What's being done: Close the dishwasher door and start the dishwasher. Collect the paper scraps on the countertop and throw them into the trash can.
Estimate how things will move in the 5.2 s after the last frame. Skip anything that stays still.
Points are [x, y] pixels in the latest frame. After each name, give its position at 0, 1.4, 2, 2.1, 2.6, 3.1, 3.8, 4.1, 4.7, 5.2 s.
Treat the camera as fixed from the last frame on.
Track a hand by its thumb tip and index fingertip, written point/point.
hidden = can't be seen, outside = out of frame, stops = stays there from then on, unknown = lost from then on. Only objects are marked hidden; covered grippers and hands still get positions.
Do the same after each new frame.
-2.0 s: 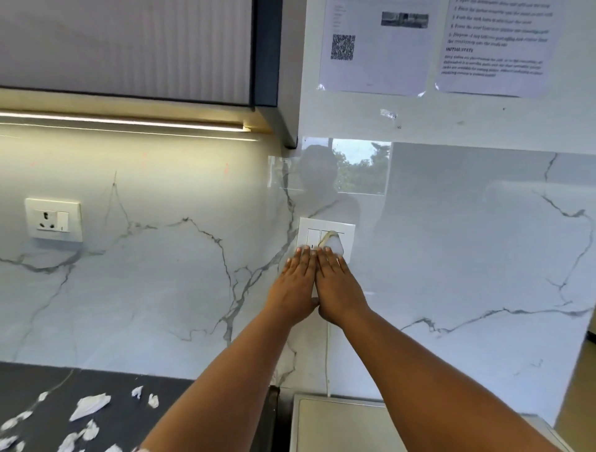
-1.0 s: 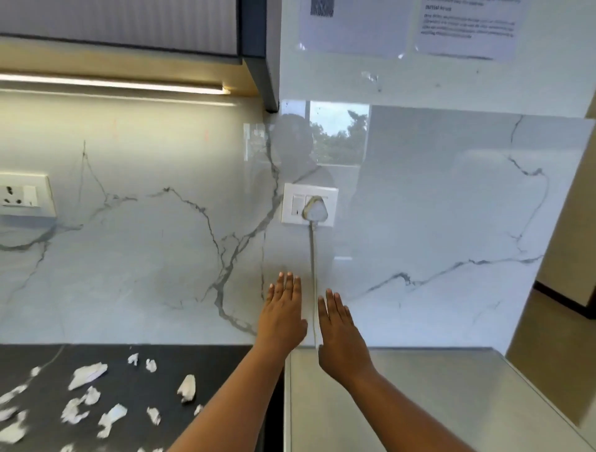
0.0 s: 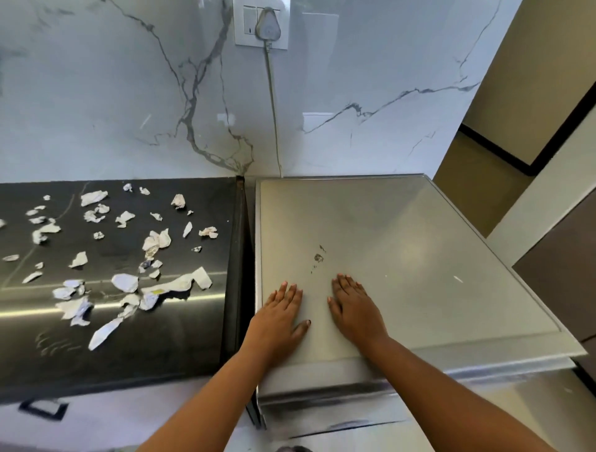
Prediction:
left hand: [312, 317]/[299, 281] [296, 407]/[288, 363] [299, 404]/[289, 367] [312, 402]/[289, 367] [346, 365]/[363, 372] [353, 374]/[357, 378] [354, 374]/[355, 382] [333, 363]/[356, 369] [166, 328]/[179, 320] [55, 346]/[36, 317]
right hand: [333, 299]/[335, 277] [360, 375]/[346, 376] [363, 370]/[350, 377] [371, 367]/[354, 380] [374, 368]/[358, 385] [375, 370]/[365, 391] [374, 368]/[360, 389] [375, 360]/[358, 389] [258, 324]/[255, 344] [153, 317]/[191, 293]

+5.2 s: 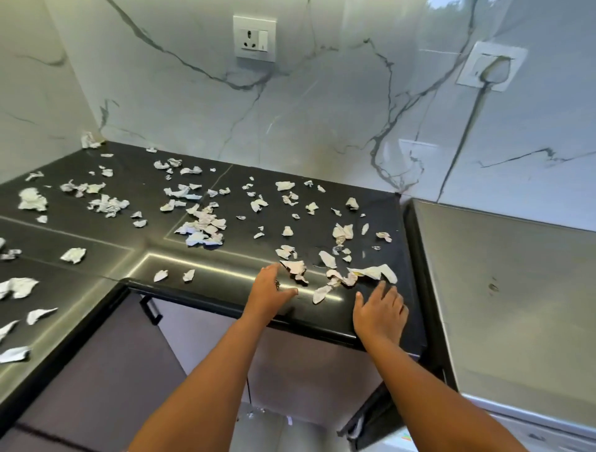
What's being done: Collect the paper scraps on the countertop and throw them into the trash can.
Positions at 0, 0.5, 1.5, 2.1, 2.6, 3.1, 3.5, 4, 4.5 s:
bunch of white paper scraps: [335, 275] [317, 258] [272, 252] [273, 249] [269, 248] [267, 240] [266, 237] [268, 236] [266, 232]
left hand: [297, 289]/[280, 263] [299, 263]/[286, 233] [260, 224]/[260, 216] [272, 226]/[274, 217] [271, 222]/[272, 217] [270, 222]/[268, 217] [270, 221]/[266, 215] [267, 219]/[263, 211] [268, 218]/[262, 209]
right hand: [360, 291]/[387, 281] [318, 266]/[337, 249] [337, 235]/[355, 230] [340, 220]/[358, 215] [284, 235]/[290, 221] [268, 233]/[283, 222] [338, 210]/[355, 204] [317, 200]/[327, 195] [289, 189]/[294, 183]

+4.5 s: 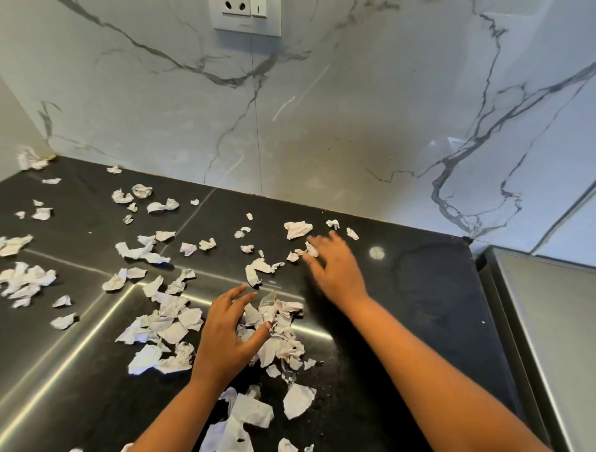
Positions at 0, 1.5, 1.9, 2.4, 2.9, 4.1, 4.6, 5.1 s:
bunch of white paper scraps: [268, 334] [262, 323] [255, 339] [242, 350] [235, 357] [154, 324] [123, 312] [123, 304]
left hand: [270, 323]/[261, 294] [271, 322]/[256, 284] [245, 314]/[243, 297] [241, 340]/[250, 319] [205, 370]/[223, 346] [140, 357]/[87, 321] [96, 346]/[57, 333] [115, 332]/[79, 297]
right hand: [304, 252]/[313, 235] [270, 305]/[265, 288] [284, 351]/[295, 313] [219, 380]/[268, 339] [196, 402]/[243, 368] [201, 322]/[216, 296] [148, 332]/[183, 303] [226, 280]/[241, 268]

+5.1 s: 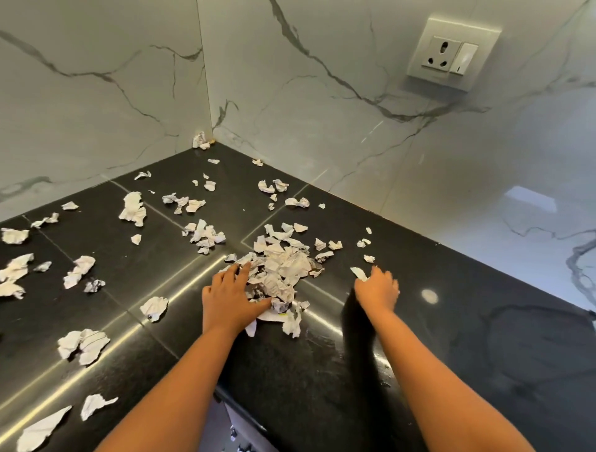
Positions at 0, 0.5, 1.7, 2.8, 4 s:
bunch of white paper scraps: [277, 275] [273, 276] [266, 279] [258, 264] [252, 268]
left hand: [270, 294]/[248, 259] [260, 284]/[239, 257] [264, 288]/[240, 259] [245, 276]/[234, 250] [173, 358]/[128, 340]
right hand: [354, 281]/[365, 274] [355, 255]/[365, 246] [305, 228]/[302, 226] [247, 310]/[269, 269] [245, 330]/[256, 300]

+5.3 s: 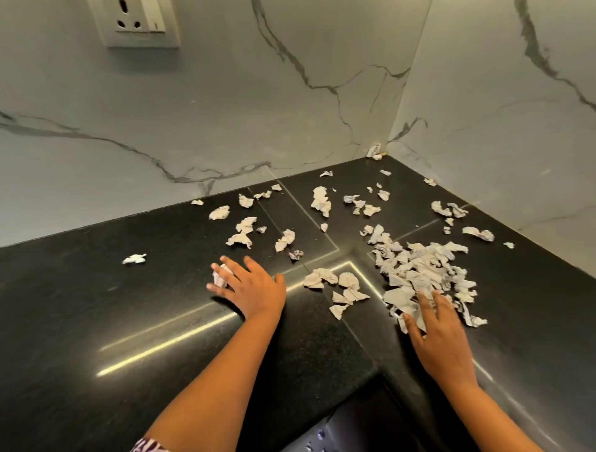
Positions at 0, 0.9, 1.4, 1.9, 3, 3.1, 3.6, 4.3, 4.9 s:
rounded white paper scrap: [348, 281] [360, 283] [341, 277] hidden hidden hidden hidden hidden hidden
large crumpled paper scrap: [320, 278] [337, 278] hidden hidden hidden hidden hidden hidden hidden
small crumpled paper scrap: [220, 212] [220, 212] [220, 212] [220, 212] [220, 212] [220, 212] [249, 218] hidden hidden
left hand: [278, 276]/[244, 259] [340, 288]/[339, 260] [268, 255]/[243, 233] [250, 245]/[237, 225] [277, 259]/[275, 225] [272, 248]/[258, 214] [259, 226]/[240, 208] [225, 207]/[198, 199] [289, 212]/[290, 213]
right hand: [406, 316]/[422, 297] [395, 314]/[406, 296] [345, 293]/[339, 284] [312, 272]/[305, 261] [302, 277]/[303, 273] [313, 267]/[317, 262] [297, 256]/[299, 246] stops

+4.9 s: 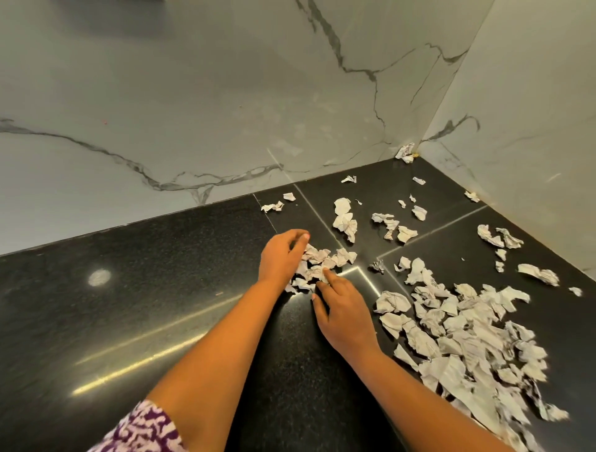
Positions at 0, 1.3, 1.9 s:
bunch of white paper scraps: [466, 340] [399, 325] [415, 338]
left hand: [310, 240]/[311, 238] [378, 294]/[351, 272] [382, 303]/[359, 267]
right hand: [317, 295]/[319, 283] [424, 326]/[429, 304] [488, 349]/[488, 335]

